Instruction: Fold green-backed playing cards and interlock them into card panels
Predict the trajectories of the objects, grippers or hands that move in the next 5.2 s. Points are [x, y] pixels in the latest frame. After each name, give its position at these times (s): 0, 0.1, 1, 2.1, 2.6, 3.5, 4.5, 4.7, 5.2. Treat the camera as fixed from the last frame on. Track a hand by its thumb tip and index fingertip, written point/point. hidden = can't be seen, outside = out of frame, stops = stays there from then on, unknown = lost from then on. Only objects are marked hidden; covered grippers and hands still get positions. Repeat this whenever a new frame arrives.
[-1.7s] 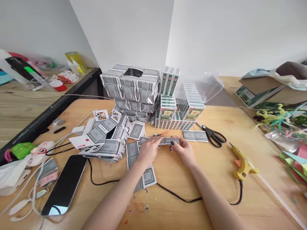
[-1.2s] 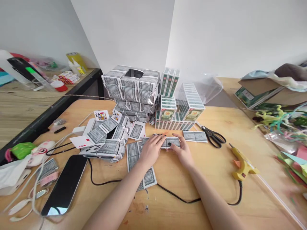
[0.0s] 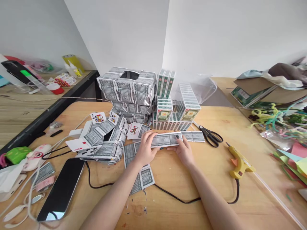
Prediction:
narrow folded card strip: [166, 139] [166, 140] [165, 153] [177, 154] stops
wide interlocked card panel: [137, 167] [137, 167] [138, 167] [154, 152] [156, 154] stops
left hand: [158, 146]/[159, 134] [158, 147]/[160, 134] [135, 167]/[126, 160] [153, 142]/[154, 138] [155, 144]/[155, 139] [154, 141]/[154, 137] stops
right hand: [177, 138]/[175, 134] [178, 138]/[178, 132] [172, 160]/[168, 146] [176, 140]/[173, 138] [175, 139]/[173, 138] stops

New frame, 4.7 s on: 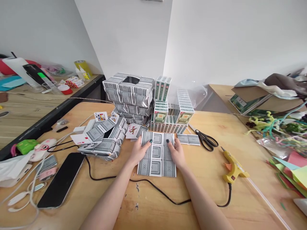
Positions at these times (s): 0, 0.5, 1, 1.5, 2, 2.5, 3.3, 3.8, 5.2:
wide interlocked card panel: [151, 154] [151, 154] [151, 154] [151, 154] [151, 154] [151, 154] [151, 154] [150, 154] [146, 145]
left hand: [151, 142]/[149, 136] [151, 141]/[150, 136] [151, 142]/[150, 137] [152, 142]/[150, 136] [152, 142]/[151, 136] [152, 142]/[151, 136] [151, 142]/[151, 136] [151, 141]/[150, 136] [142, 136]/[138, 129]

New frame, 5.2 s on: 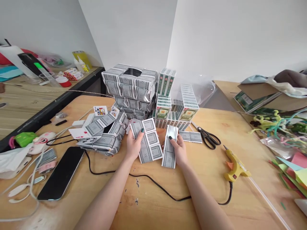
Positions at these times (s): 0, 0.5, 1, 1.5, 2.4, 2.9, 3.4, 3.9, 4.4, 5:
wide interlocked card panel: [147, 141] [147, 140] [150, 144] [152, 146] stops
left hand: [143, 131]/[139, 124] [142, 131]/[138, 125] [148, 134]/[145, 128] [149, 135]/[147, 130] [151, 135]/[149, 131] stops

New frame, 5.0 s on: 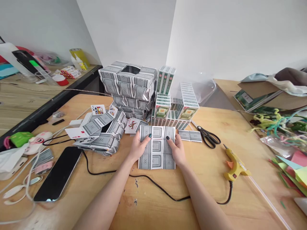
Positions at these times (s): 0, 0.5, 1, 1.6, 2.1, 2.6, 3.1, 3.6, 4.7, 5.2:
wide interlocked card panel: [151, 148] [152, 148] [152, 149] [152, 148] [152, 149] [151, 147] [151, 147] [151, 147] [152, 145] [155, 142]
left hand: [150, 137]/[148, 129] [151, 137]/[149, 131] [151, 137]/[149, 132] [152, 138]/[150, 131] [152, 138]/[150, 132] [151, 137]/[149, 131] [150, 136]/[148, 131] [150, 136]/[148, 130] [148, 138]/[148, 132] [154, 148]/[151, 131]

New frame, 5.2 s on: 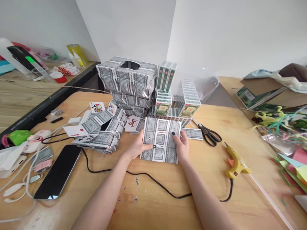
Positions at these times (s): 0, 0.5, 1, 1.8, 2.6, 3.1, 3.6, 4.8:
wide interlocked card panel: [155, 140] [154, 136] [152, 134] [155, 136] [155, 136] [155, 136] [155, 136] [155, 142]
left hand: [154, 146]/[151, 129] [154, 141]/[150, 127] [153, 138]/[147, 125] [156, 141]/[152, 128] [156, 141]/[152, 128] [156, 141]/[152, 128] [155, 138]/[152, 129] [150, 133]/[151, 131]

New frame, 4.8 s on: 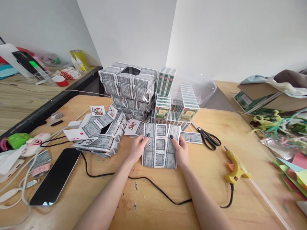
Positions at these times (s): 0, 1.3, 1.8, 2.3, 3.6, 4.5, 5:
narrow folded card strip: [173, 147] [169, 153] [169, 155] [169, 155] [172, 151] [171, 149] hidden
wide interlocked card panel: [155, 146] [151, 154] [151, 156] [151, 156] [157, 155] [146, 140] [152, 147]
left hand: [150, 137]/[151, 135] [147, 137]/[145, 132] [147, 138]/[146, 134] [147, 139]/[145, 134] [152, 145]/[152, 132] [140, 132]/[136, 124] [152, 139]/[146, 127]
right hand: [173, 138]/[172, 135] [168, 141]/[172, 130] [168, 142]/[172, 133] [166, 142]/[170, 133] [171, 139]/[176, 130] [173, 138]/[181, 129] unknown

